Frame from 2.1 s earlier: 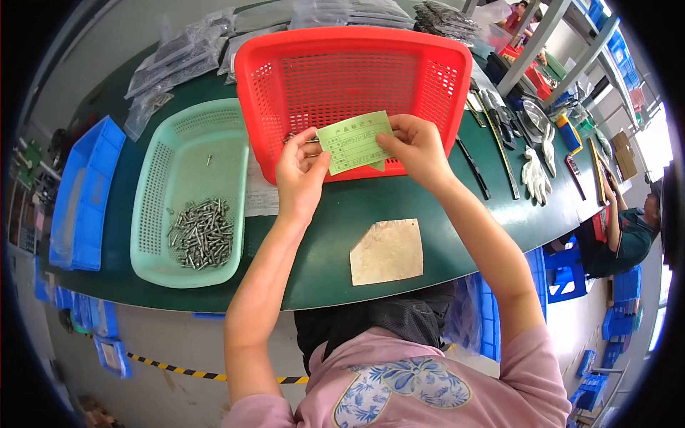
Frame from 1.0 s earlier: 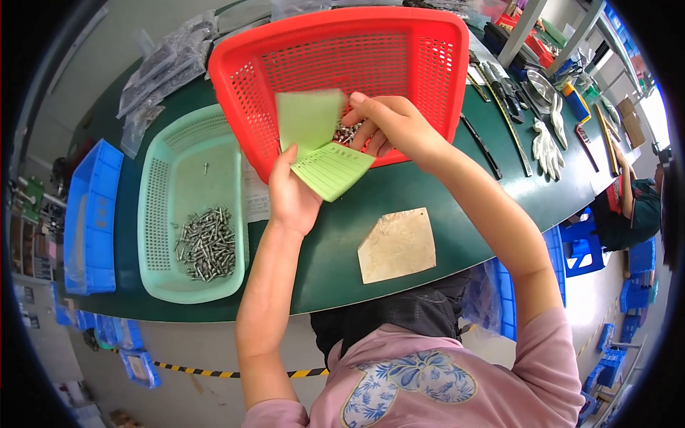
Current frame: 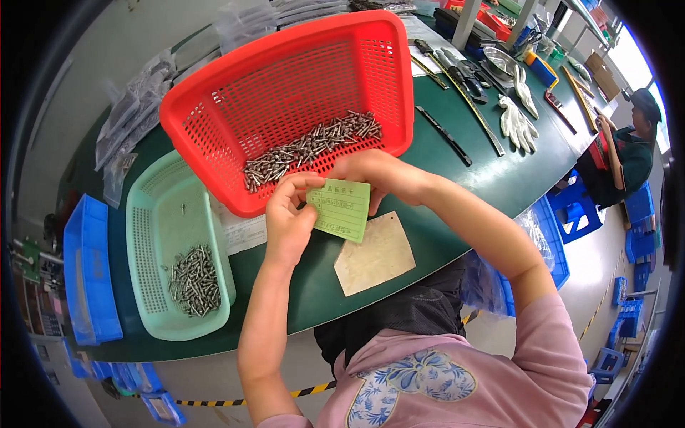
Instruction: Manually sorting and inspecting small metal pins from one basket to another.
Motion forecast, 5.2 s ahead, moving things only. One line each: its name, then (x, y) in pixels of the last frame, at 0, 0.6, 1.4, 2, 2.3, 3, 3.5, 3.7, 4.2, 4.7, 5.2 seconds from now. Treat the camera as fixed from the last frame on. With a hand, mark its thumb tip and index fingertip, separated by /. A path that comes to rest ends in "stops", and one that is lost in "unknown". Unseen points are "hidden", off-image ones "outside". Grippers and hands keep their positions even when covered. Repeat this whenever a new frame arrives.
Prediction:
green paper label card: (340, 209) (348, 113) (322, 121) (276, 135) (288, 117) (326, 113) (300, 110) (288, 119) (288, 125) stops
large pile of metal pins: (310, 147) (310, 147) (286, 155) (261, 168) (282, 162) stops
left hand: (316, 209)/(322, 181) (299, 193)/(293, 180) (299, 198)/(285, 185) (299, 199)/(287, 187) (302, 193)/(286, 184) (301, 192)/(289, 184) (301, 192)/(291, 182) (301, 193)/(292, 183) (301, 195)/(291, 184) (304, 184)/(300, 177) (304, 181)/(298, 176)
right hand: (339, 179)/(330, 189) (360, 126)/(364, 123) (337, 135)/(337, 128) (291, 153)/(294, 139) (312, 126)/(306, 121) (345, 114)/(340, 109) (317, 111)/(318, 108) (307, 115)/(298, 104) (305, 127)/(290, 119) (387, 112)/(395, 107) (389, 127)/(397, 119)

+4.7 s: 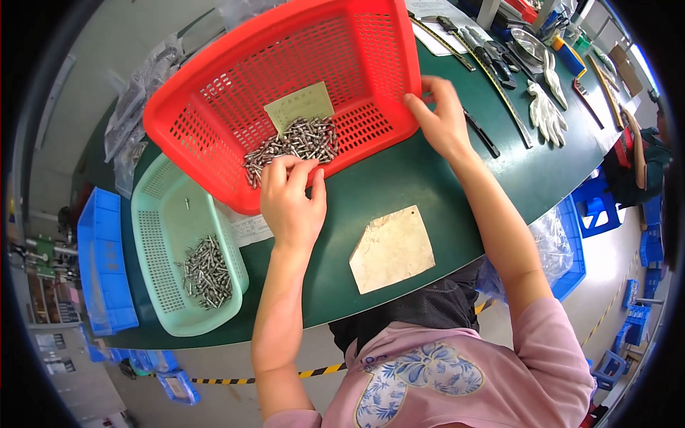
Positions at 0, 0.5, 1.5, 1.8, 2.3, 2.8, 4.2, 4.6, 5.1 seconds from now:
small bunch of metal pins: hidden hidden hidden (323, 182) (331, 190) (344, 197) (326, 215) (308, 198) (346, 199)
left hand: (319, 171)/(314, 164) (319, 166)/(312, 162) (305, 168)/(302, 166) (317, 187)/(309, 186) (330, 189)/(323, 186) (332, 192)/(338, 185) (311, 211)/(322, 197) (289, 187)/(296, 173) (316, 201)/(307, 181)
right hand: (408, 94)/(416, 88) (410, 109)/(419, 101) (364, 158)/(360, 152) (352, 165)/(353, 157) (349, 157)/(346, 151) (359, 190)/(354, 182) (332, 231)/(313, 202) (319, 220)/(316, 196) (344, 221)/(335, 186)

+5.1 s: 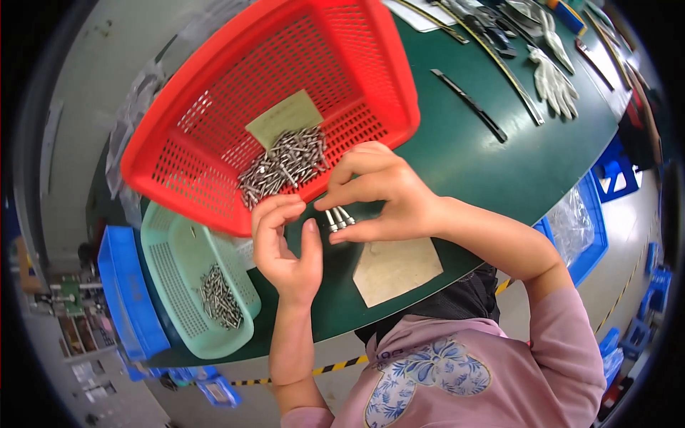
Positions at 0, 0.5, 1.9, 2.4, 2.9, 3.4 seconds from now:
small bunch of metal pins: (338, 218) (354, 250) (352, 255) (349, 234) (343, 238) (346, 240)
left hand: (311, 220)/(297, 204) (350, 243)/(348, 234) (345, 246)/(349, 235) (317, 240)/(326, 217) (350, 248)/(361, 237) (356, 248)/(359, 227)
right hand: (341, 240)/(324, 208) (351, 277)/(328, 245) (352, 278)/(327, 247) (347, 254)/(326, 222) (347, 243)/(323, 218) (351, 239)/(324, 201)

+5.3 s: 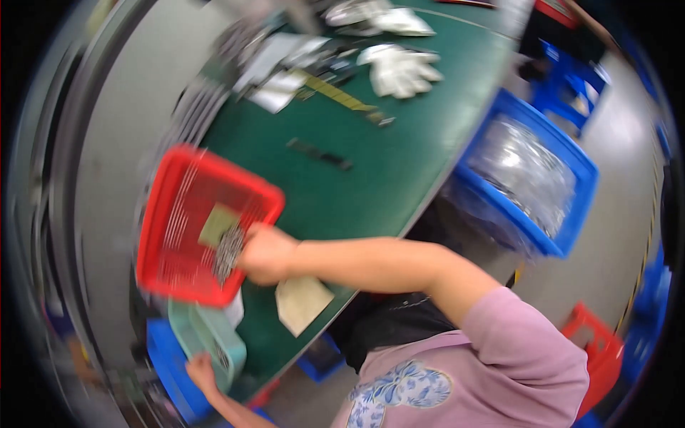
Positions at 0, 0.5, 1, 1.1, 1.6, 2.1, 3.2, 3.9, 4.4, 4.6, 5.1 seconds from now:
small bunch of metal pins: hidden hidden hidden hidden hidden (249, 280) (259, 294) (248, 288) (253, 285) (251, 289) (255, 293)
left hand: (206, 355)/(206, 357) (229, 307)/(217, 301) (244, 287)/(239, 287) (243, 288)/(238, 287) (241, 285)/(238, 287) (250, 285)/(257, 272) (258, 297)/(267, 294) (247, 291)/(257, 281) (251, 289)/(262, 280) (248, 292)/(259, 286) (253, 296)/(263, 290)
right hand: (256, 270)/(257, 267) (258, 252)/(254, 250) (251, 259)/(243, 255) (249, 255)/(247, 252) (249, 251)/(247, 247) (254, 279)/(241, 279) (268, 294)/(245, 290) (248, 245)/(244, 245) (254, 283)/(244, 280) (255, 289)/(239, 284) (267, 298)/(242, 290)

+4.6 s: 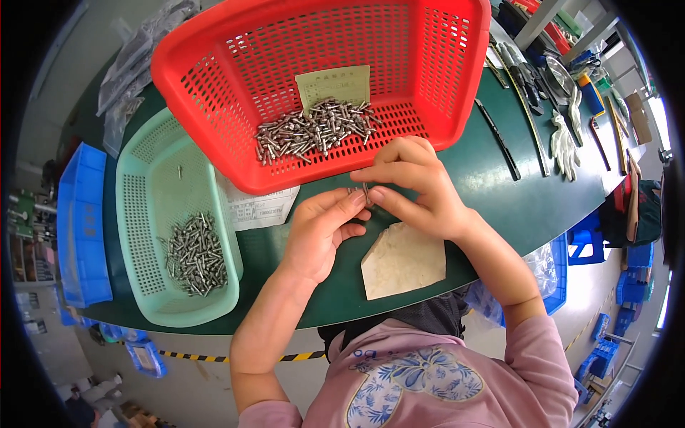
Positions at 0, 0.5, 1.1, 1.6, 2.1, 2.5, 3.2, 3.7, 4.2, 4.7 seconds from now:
small bunch of metal pins: (363, 195) (364, 203) (370, 212) (376, 215) (379, 222) (381, 243) (381, 248) (382, 235) (378, 233) (374, 230)
left hand: (351, 193)/(368, 197) (357, 204)/(370, 206) (363, 211)/(378, 213) (324, 191)/(364, 201) (333, 213)/(345, 211) (378, 238)/(389, 224) (375, 242)/(391, 226) (355, 226)/(368, 209) (372, 241)/(387, 228) (382, 239)/(395, 228)
right hand: (374, 200)/(361, 178) (372, 220)/(356, 188) (369, 224)/(357, 195) (367, 227)/(362, 193) (365, 240)/(367, 204) (366, 258)/(361, 225) (369, 274)/(357, 234) (368, 256)/(365, 221) (365, 241)/(358, 209) (366, 238)/(362, 196)

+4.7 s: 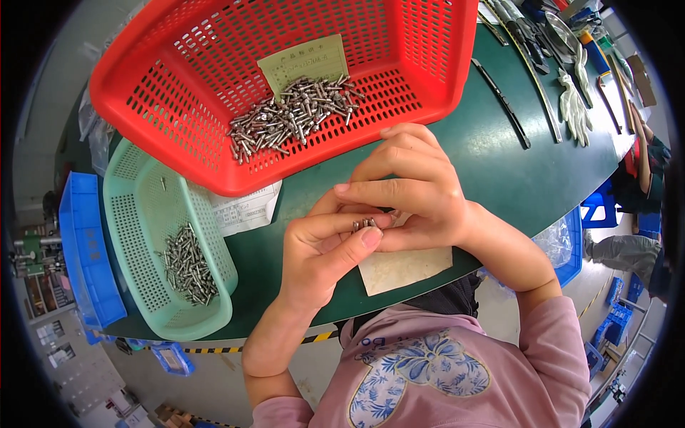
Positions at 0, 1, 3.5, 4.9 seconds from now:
left hand: (374, 235)/(388, 220) (352, 206)/(357, 197) (170, 260)/(152, 247) (303, 160)/(317, 161)
right hand: (358, 233)/(345, 188) (367, 233)/(370, 249) (384, 125)/(375, 111) (346, 104)/(345, 99)

